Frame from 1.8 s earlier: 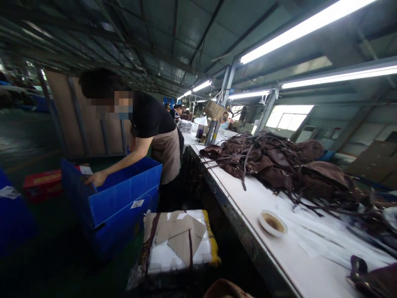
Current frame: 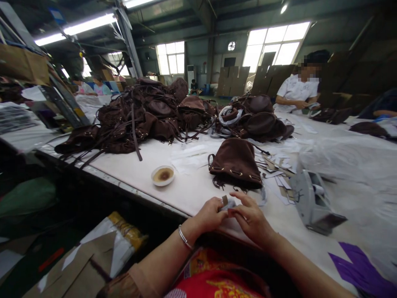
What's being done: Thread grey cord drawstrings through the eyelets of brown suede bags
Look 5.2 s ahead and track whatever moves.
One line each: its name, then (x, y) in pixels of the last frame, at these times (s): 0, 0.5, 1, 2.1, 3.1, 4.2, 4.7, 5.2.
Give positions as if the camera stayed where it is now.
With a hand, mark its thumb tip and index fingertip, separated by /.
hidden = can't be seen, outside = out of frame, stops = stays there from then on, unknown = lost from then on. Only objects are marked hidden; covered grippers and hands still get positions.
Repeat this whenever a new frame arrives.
coiled grey wrapped strap: (228, 204) (226, 215) (235, 214) (229, 214) (228, 215) (240, 206) stops
small cardboard strip: (226, 201) (229, 215) (233, 212) (231, 214) (232, 215) (238, 212) stops
left hand: (231, 214)/(230, 215) (231, 221)/(235, 218) (234, 219)/(238, 218) (238, 221)/(233, 227) (237, 224)/(233, 228) (237, 214)/(238, 215) stops
right hand: (236, 212)/(231, 214) (231, 210)/(230, 215) (239, 209)/(235, 204) (236, 216)/(237, 224) (238, 226)/(231, 219) unknown

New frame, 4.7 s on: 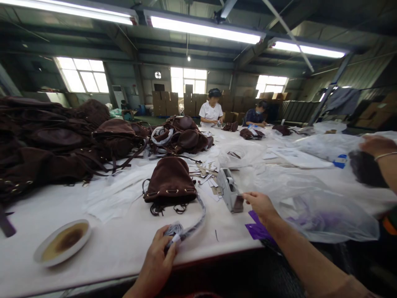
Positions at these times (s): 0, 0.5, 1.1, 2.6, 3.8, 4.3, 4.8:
coiled grey wrapped strap: (174, 232) (176, 229) (177, 232) (175, 241) (185, 208) (188, 206) (188, 206)
small cardboard strip: (176, 238) (177, 235) (178, 239) (177, 239) (188, 209) (191, 211) (191, 211)
brown strap with metal ring: hidden hidden hidden hidden (147, 202) (168, 223) (176, 252)
left hand: (176, 241)/(178, 242) (174, 243)/(177, 244) (175, 252)/(178, 240) (173, 241)/(180, 242) (142, 203)/(144, 203) (171, 208)/(171, 207) (163, 229)/(163, 216)

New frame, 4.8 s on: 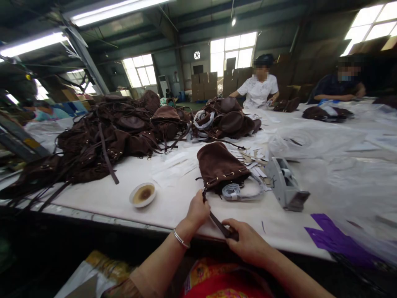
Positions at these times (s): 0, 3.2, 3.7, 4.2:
clear plastic sleeve: hidden hidden (391, 214) (327, 233)
right hand: (231, 239)/(222, 228) (383, 209)/(383, 213) outside/(395, 217) (332, 233)/(331, 241)

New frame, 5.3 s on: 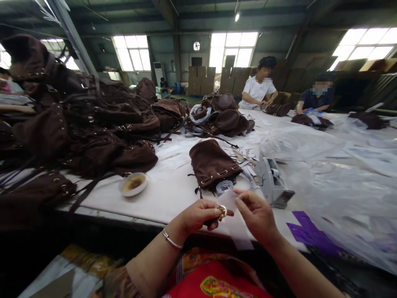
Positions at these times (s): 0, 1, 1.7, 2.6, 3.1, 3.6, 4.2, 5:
brown strap with metal ring: (217, 214) (219, 209) (218, 211) (216, 209) (218, 210) (222, 201) (222, 199) (218, 197)
clear plastic sleeve: (234, 214) (233, 211) (228, 207) (228, 207) (228, 205) (236, 189) (235, 184) (232, 189)
left hand: (223, 212)/(220, 220) (226, 208)/(223, 218) (223, 209)/(220, 222) (219, 207)/(218, 220) (222, 208)/(220, 222) (220, 205)/(219, 213) (223, 204)/(224, 208) (219, 200)/(223, 195)
right hand: (237, 200)/(238, 206) (232, 205)/(237, 214) (230, 200)/(232, 211) (232, 202)/(233, 213) (226, 206)/(228, 218) (234, 194)/(234, 205) (229, 195)/(230, 205) (226, 198)/(230, 198)

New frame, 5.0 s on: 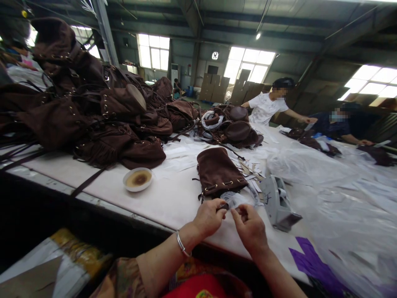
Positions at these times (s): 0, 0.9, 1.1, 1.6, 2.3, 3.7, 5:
brown strap with metal ring: (224, 207) (223, 215) (227, 216) (217, 215) (214, 210) (253, 236) (225, 226)
clear plastic sleeve: (239, 201) (244, 205) (239, 208) (249, 228) (215, 209) (250, 235) (225, 226)
left hand: (225, 211)/(228, 206) (212, 215)/(211, 217) (222, 217)/(220, 218) (201, 202)/(207, 197) (201, 202)/(207, 200) (238, 234)/(235, 235) (218, 224)/(220, 225)
right hand: (232, 210)/(236, 210) (236, 215)/(234, 218) (233, 219)/(231, 223) (223, 221)/(221, 224) (216, 215)/(214, 209) (269, 247)/(265, 246) (230, 224)/(228, 227)

